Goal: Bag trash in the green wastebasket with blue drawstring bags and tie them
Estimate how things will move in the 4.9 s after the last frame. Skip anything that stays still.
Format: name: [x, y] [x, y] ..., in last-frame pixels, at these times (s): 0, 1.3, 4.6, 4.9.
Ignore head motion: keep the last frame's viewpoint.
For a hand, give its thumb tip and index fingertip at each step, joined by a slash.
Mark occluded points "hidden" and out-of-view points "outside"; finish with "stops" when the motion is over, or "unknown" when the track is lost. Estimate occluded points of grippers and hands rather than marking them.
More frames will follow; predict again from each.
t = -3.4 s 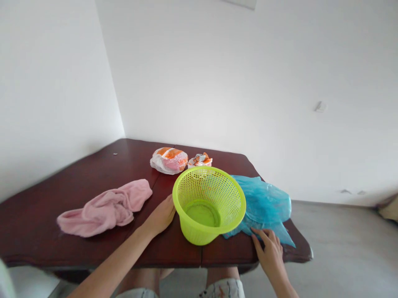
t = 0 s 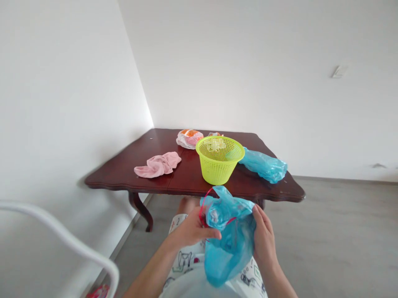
blue trash bag with red drawstring: [228, 234] [220, 234] [221, 153] [221, 153]
left hand: [221, 235]/[221, 219] [214, 218]/[215, 200] [201, 128]/[199, 128] [204, 134]/[202, 135]
right hand: [252, 206]/[250, 205] [239, 218]/[234, 219] [230, 143]/[227, 148] [237, 142]/[232, 146]

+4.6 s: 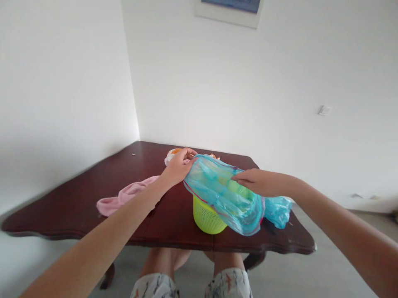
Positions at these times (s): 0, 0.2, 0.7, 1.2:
left hand: [202, 159]/[197, 157] [202, 163]/[200, 164] [205, 170]/[201, 171] [197, 171]/[195, 170]
right hand: [237, 182]/[232, 187] [243, 178]/[236, 181] [234, 171]/[230, 175] [245, 183]/[241, 177]

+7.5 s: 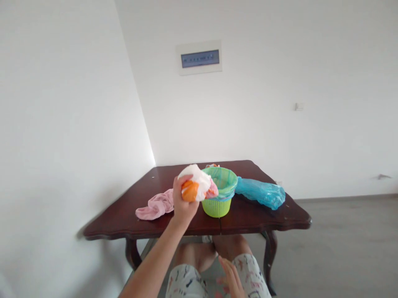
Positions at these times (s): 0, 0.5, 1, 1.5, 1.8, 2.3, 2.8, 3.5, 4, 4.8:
blue trash bag with red drawstring: [223, 182] [223, 182] [223, 182] [207, 180] [204, 179] [201, 187] [207, 185] [207, 179] [199, 186] [197, 205]
white, orange and pink plastic package: [197, 184] [206, 185] [213, 185] hidden hidden hidden hidden hidden hidden hidden
left hand: [197, 190]/[191, 180] [216, 190]/[217, 189] [196, 196]/[198, 197] [204, 186]/[204, 188] [208, 181]/[207, 184] [209, 185]/[208, 188] [190, 175]/[184, 180] [187, 166]/[188, 164] [175, 187]/[176, 184] [175, 191]/[169, 199]
right hand: [217, 285]/[216, 246] [217, 235]/[210, 225] [237, 239]/[232, 234] [221, 197]/[218, 193] [220, 190]/[217, 187] [226, 187]/[229, 195] [239, 176]/[240, 179] [235, 154]/[234, 155] [242, 179]/[236, 177] [239, 214]/[253, 221]

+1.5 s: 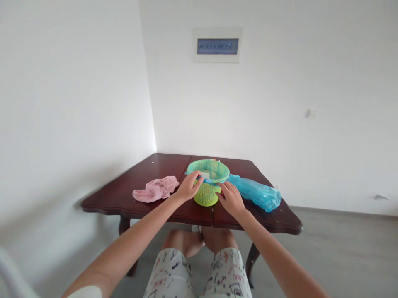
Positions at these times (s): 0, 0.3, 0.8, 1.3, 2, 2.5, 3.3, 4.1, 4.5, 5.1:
blue trash bag with red drawstring: [208, 172] [206, 171] [202, 178] [207, 178] [208, 172] [201, 177] [200, 195] [204, 171] [208, 171] [209, 169]
left hand: [203, 178]/[202, 180] [208, 174]/[206, 177] [209, 178]/[207, 181] [190, 165]/[184, 170] [189, 156]/[189, 154] [173, 175]/[175, 172] [174, 178]/[167, 186] [186, 149]/[180, 144] [180, 144]/[182, 138] [181, 147]/[175, 136]
right hand: [218, 192]/[216, 187] [218, 185]/[215, 182] [225, 183]/[226, 191] [239, 174]/[240, 177] [239, 152]/[237, 152] [243, 178]/[237, 175] [235, 211]/[247, 220] [240, 165]/[246, 151] [251, 157]/[261, 146] [246, 159]/[261, 153]

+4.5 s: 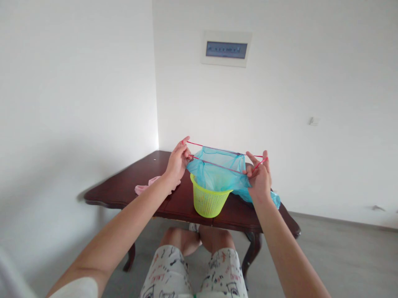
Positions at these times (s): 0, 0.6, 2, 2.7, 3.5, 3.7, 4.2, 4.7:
blue trash bag with red drawstring: [218, 171] [218, 169] [212, 190] [210, 190] [210, 196] [211, 195] [211, 197] [213, 184]
left hand: [188, 143]/[189, 138] [189, 147]/[183, 136] [222, 177]/[220, 183] [214, 171]/[210, 179] [216, 167]/[214, 187] [214, 165]/[217, 184] [219, 171]/[214, 187] [208, 162]/[213, 170]
right hand: [256, 160]/[266, 151] [251, 162]/[265, 157] [213, 176]/[208, 161] [216, 175]/[215, 173] [216, 174]/[216, 176] [221, 173]/[222, 179] [219, 173]/[222, 181] [222, 186]/[218, 188]

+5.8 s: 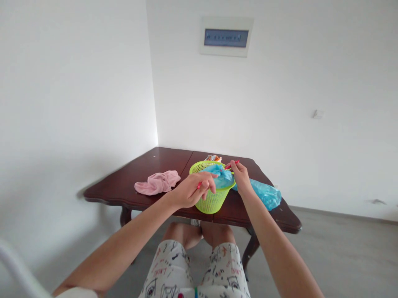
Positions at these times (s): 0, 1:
blue trash bag with red drawstring: [218, 176] [215, 162]
left hand: [208, 182]/[215, 196] [213, 191]/[209, 174]
right hand: [231, 159]/[228, 168] [219, 158]/[223, 147]

